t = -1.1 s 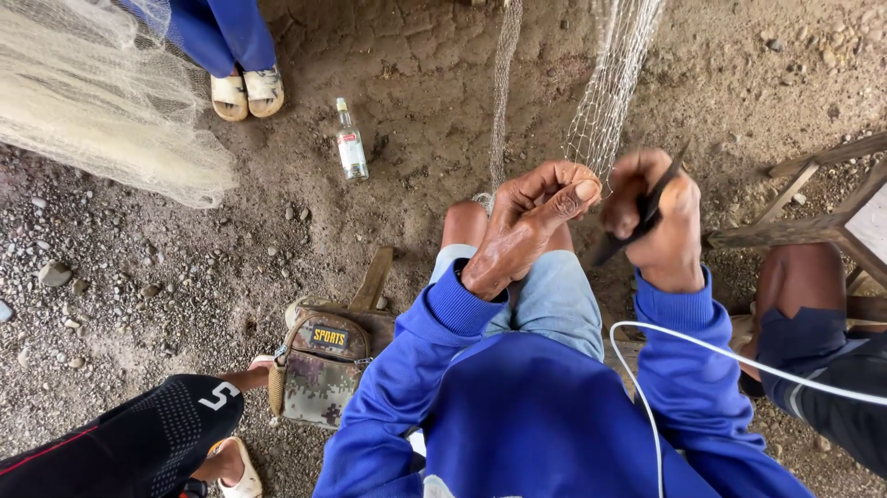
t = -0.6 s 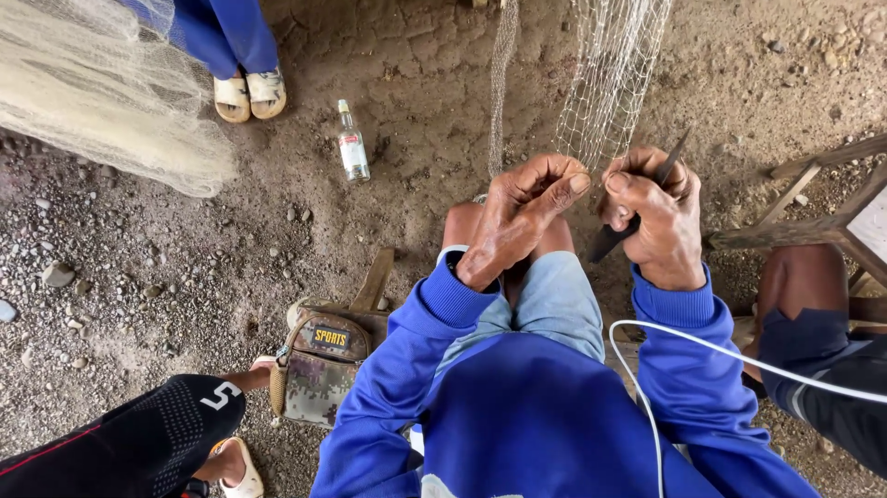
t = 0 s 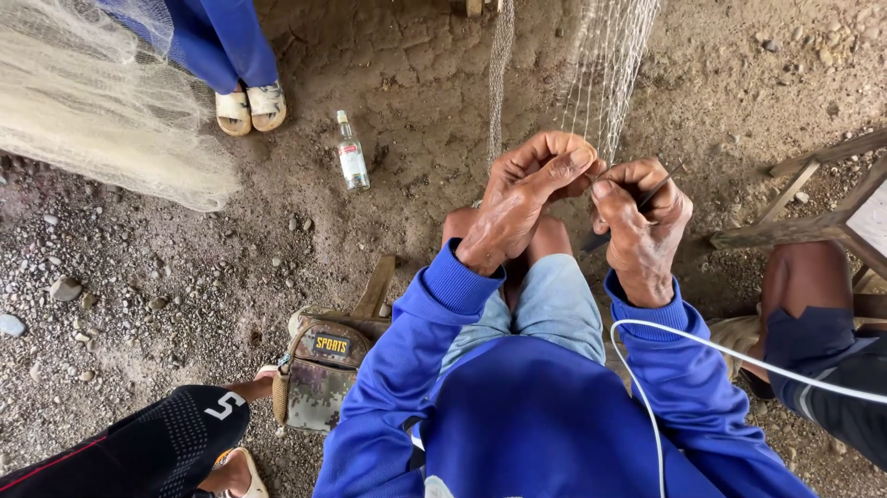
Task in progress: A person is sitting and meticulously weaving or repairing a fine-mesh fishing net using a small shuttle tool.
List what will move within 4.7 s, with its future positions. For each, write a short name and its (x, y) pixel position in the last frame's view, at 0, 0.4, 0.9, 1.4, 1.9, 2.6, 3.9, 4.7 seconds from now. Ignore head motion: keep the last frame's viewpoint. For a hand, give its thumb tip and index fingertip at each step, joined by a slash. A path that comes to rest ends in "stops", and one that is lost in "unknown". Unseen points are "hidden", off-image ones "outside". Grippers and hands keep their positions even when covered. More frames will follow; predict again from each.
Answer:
dark pointed net-mending blade: (631, 213) (636, 210) (604, 215) (625, 196) (622, 193) (616, 204) (626, 190) (626, 217)
left hand: (589, 151)/(591, 157) (621, 159)/(614, 164) (604, 165)/(601, 177) (596, 171)/(596, 175) (604, 176)/(608, 175) (601, 176)/(609, 171) (586, 174)/(582, 195) (592, 166)/(601, 166)
right hand: (600, 184)/(602, 192) (603, 180)/(609, 191) (630, 162)/(605, 185) (645, 189)/(620, 193) (620, 188)/(609, 196) (632, 189)/(598, 218) (630, 165)/(600, 170) (601, 185)/(605, 196)

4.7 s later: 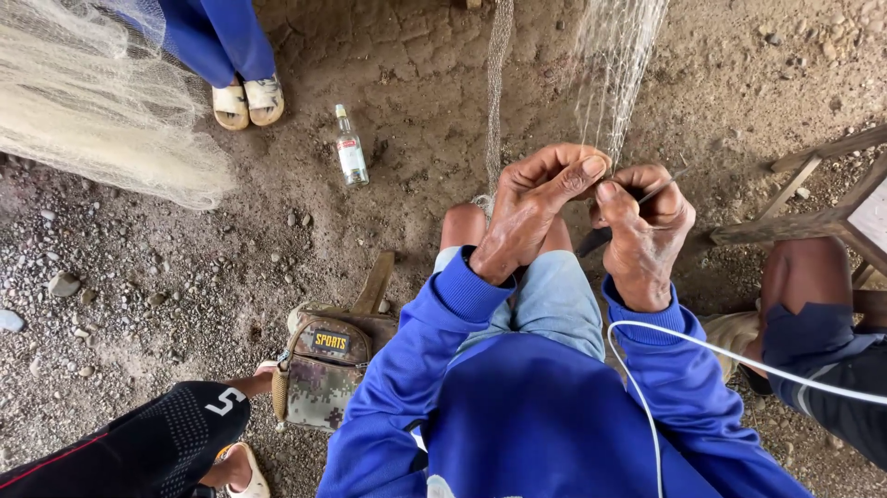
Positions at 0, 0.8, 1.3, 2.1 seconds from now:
dark pointed net-mending blade: (628, 216) (623, 189) (611, 198) (610, 199)
right hand: (603, 183)/(607, 195) (619, 197)/(613, 187) (631, 181)/(591, 201) (635, 187)/(595, 215)

